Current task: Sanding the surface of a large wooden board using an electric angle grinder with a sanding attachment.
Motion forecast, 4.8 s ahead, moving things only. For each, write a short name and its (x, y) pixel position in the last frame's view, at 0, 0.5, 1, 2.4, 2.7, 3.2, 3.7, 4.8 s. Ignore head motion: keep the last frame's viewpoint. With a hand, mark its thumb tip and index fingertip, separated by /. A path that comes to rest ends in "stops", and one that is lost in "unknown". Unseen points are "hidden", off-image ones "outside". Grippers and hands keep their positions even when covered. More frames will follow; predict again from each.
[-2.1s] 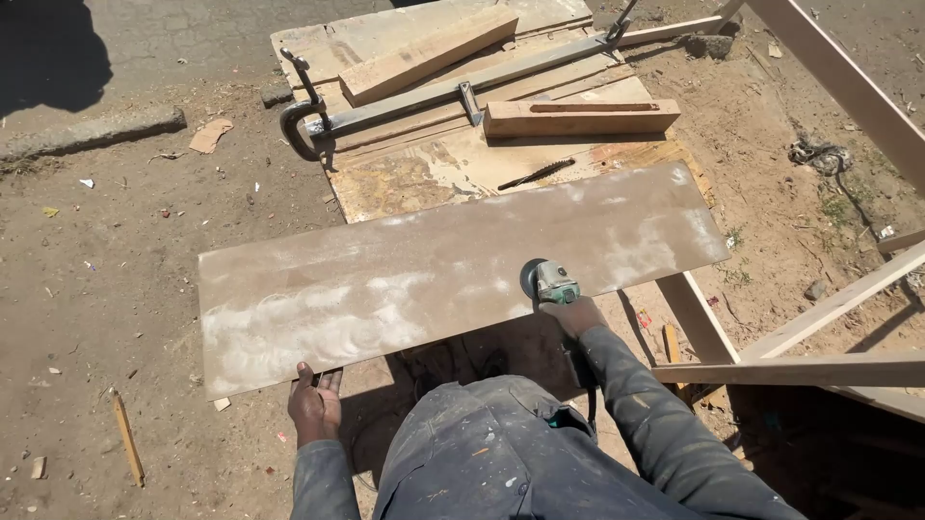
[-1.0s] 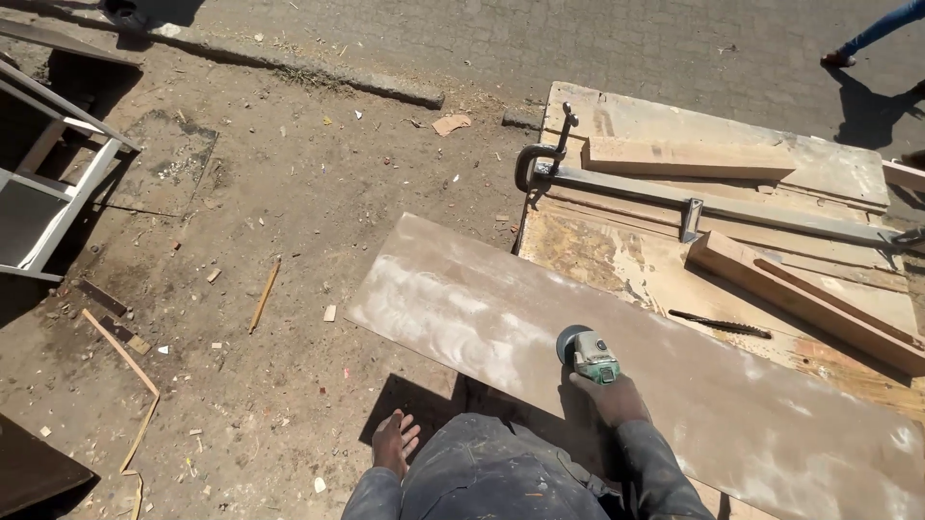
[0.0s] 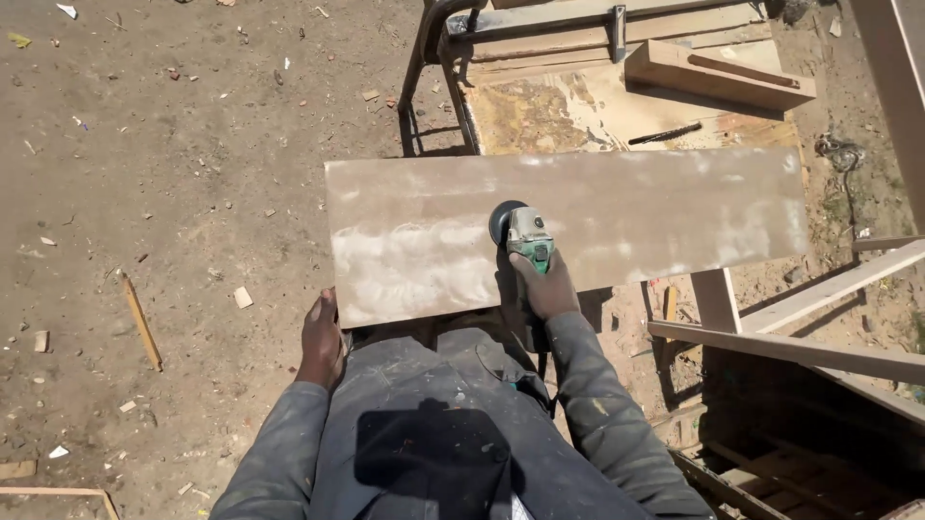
green and silver angle grinder: (528, 238) (571, 239) (493, 242) (395, 258) (326, 267) (382, 296) (518, 292) (654, 280)
left hand: (321, 292)/(331, 288) (333, 296)/(342, 290) (337, 294)/(348, 289) (335, 333)/(349, 311) (331, 342)/(342, 317) (244, 393)/(253, 368) (205, 412)/(211, 403) (449, 274)/(429, 223)
right hand: (506, 253)/(529, 256) (542, 253)/(570, 260) (472, 267)/(501, 263) (384, 291)/(408, 276) (321, 304)/(355, 284) (374, 332)/(401, 309) (505, 319)/(517, 313) (636, 295)/(637, 299)

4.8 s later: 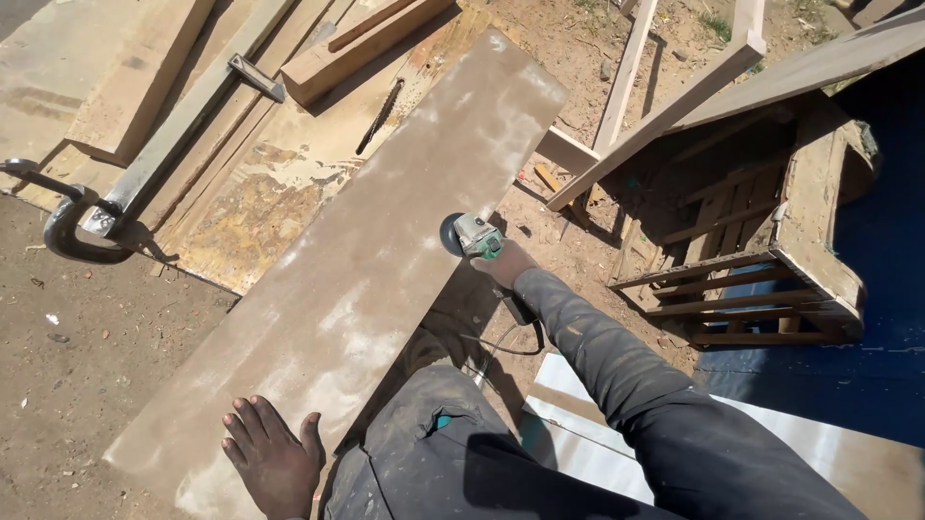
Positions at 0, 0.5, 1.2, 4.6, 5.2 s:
green and silver angle grinder: (477, 237) (513, 169) (553, 117) (349, 172) (365, 182)
left hand: (311, 415)/(252, 399) (345, 288)/(282, 299) (342, 279)/(279, 290) unknown
right hand: (474, 263)/(481, 260) (516, 190)/(514, 189) (547, 131)/(557, 142) (364, 197)/(371, 189) (375, 208)/(393, 205)

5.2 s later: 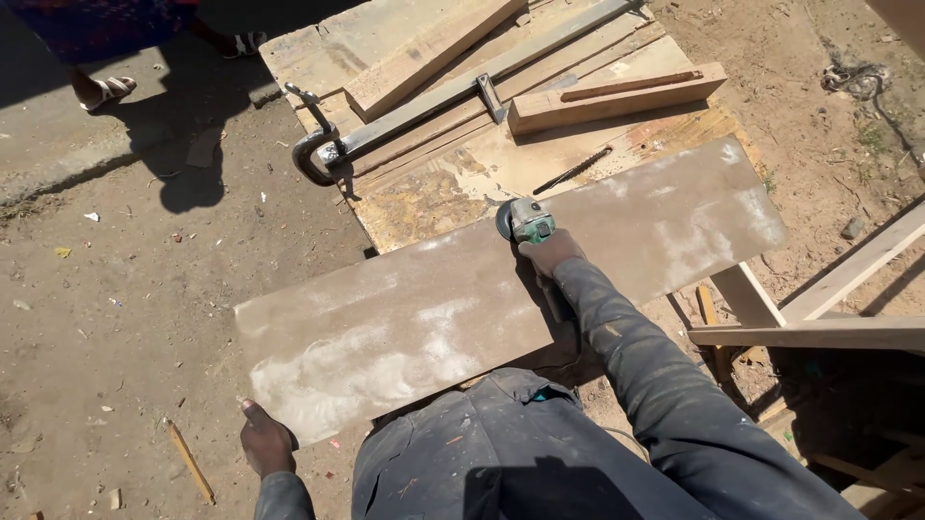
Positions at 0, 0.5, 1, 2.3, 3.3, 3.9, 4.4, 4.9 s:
green and silver angle grinder: (528, 221) (433, 245) (350, 280) (279, 378) (282, 379) (290, 392) (321, 391) (477, 349)
left hand: (244, 402)/(279, 428) (248, 408)/(268, 407) (260, 447)/(284, 433) (289, 487)/(300, 438) (294, 485)/(307, 438) (279, 507)/(299, 465) outside/(277, 503) outside
right hand: (523, 247)/(539, 252) (426, 274)/(450, 276) (348, 311)/(378, 303) (283, 415)/(306, 386) (278, 416)/(306, 386) (288, 433)/(314, 401) (314, 431)/(343, 404) (455, 386)/(490, 374)

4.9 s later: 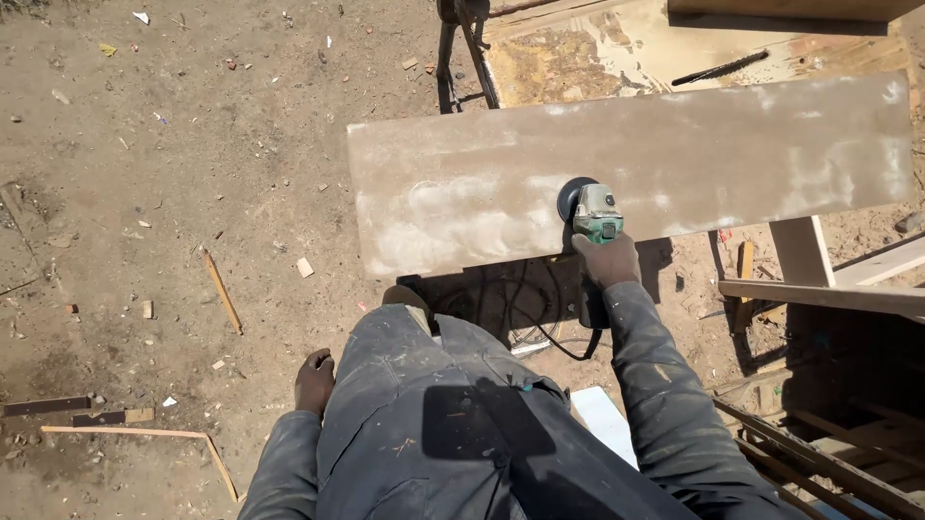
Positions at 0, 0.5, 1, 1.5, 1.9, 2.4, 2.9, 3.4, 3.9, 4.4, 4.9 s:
green and silver angle grinder: (596, 212) (519, 261) (489, 259) (475, 260) (442, 267) (412, 268) (451, 254) (502, 231) (444, 229) (440, 230) (411, 231)
left hand: (332, 361)/(329, 354) (305, 342)/(302, 334) (277, 352)/(281, 350) (275, 348)/(273, 340) (288, 357)/(288, 351) (288, 359)/(288, 352) (288, 363)/(288, 357) (279, 360)/(279, 354) (281, 346)/(282, 340) (281, 373)/(287, 369) (286, 357)/(287, 350)
right hand: (568, 241)/(596, 242) (505, 289)/(528, 281) (474, 289)/(485, 291) (451, 289)/(482, 284) (421, 299)/(454, 288) (399, 302)/(430, 290) (427, 286)/(462, 279) (472, 259)/(508, 257) (422, 262)/(462, 251) (428, 262)/(447, 259) (394, 264)/(431, 249)

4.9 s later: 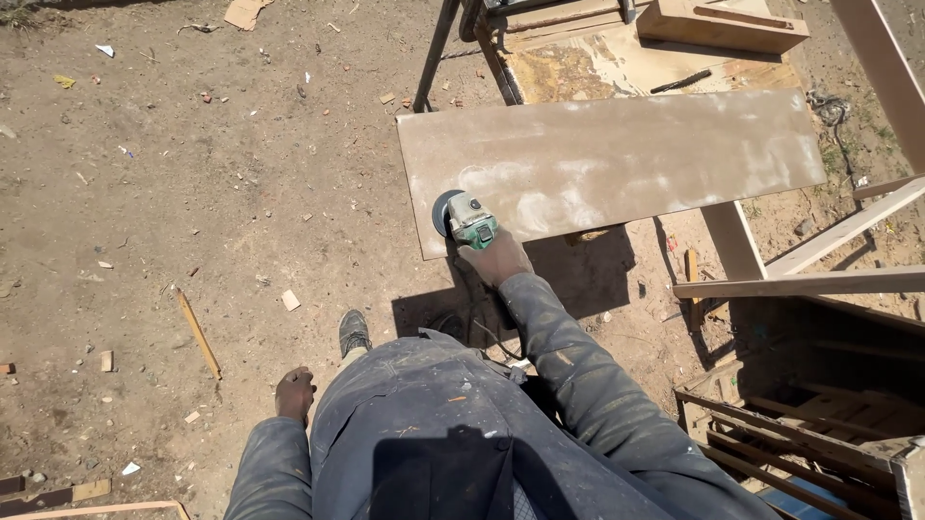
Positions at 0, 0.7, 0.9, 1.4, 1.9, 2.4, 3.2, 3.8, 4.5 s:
green and silver angle grinder: (468, 221) (504, 184) (537, 168) (524, 169) (509, 180) (568, 208) (550, 229) (547, 224) (562, 213)
right hand: (459, 250)/(483, 239) (491, 213)/(510, 209) (519, 195)/(539, 196) (512, 194)/(527, 202) (502, 207)/(517, 211) (556, 234)/(569, 239) (546, 255)/(556, 251) (540, 247)/(549, 251) (568, 238)/(584, 250)

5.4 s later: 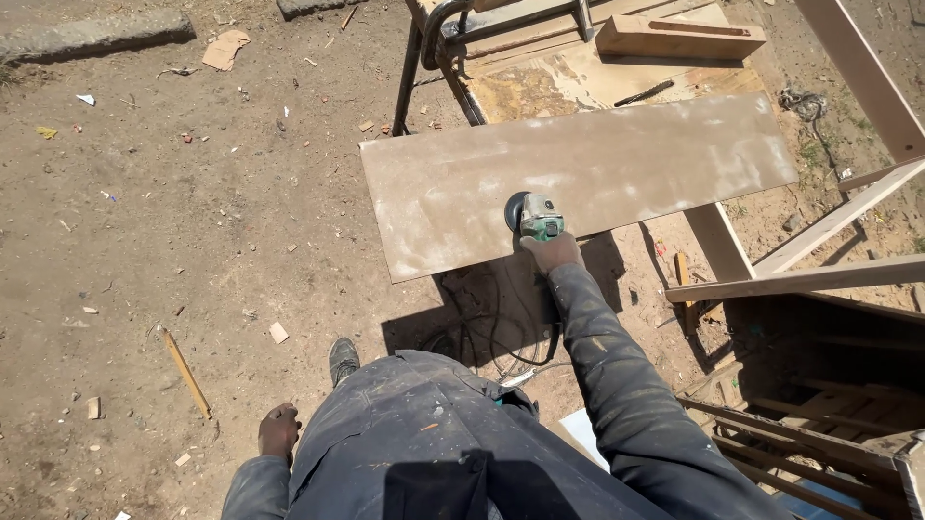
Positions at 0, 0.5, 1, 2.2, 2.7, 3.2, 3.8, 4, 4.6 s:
green and silver angle grinder: (538, 218) (544, 231) (474, 262) (416, 285) (594, 246) (570, 238) (529, 244) (594, 232) (558, 244)
left hand: (291, 412)/(296, 407) (291, 405)/(294, 400) (304, 399)/(302, 394) (291, 430)/(290, 424) (285, 425)/(289, 423) (295, 409)/(297, 406) (302, 409)/(307, 406) (292, 401)/(294, 398) (313, 387)/(316, 386)
right hand: (523, 243)/(541, 252) (528, 254)/(545, 263) (463, 296)/(488, 284) (418, 317)/(439, 299) (582, 269)/(586, 276) (559, 262)/(577, 269) (533, 267)/(547, 269) (578, 256)/(588, 263) (551, 267)/(560, 267)

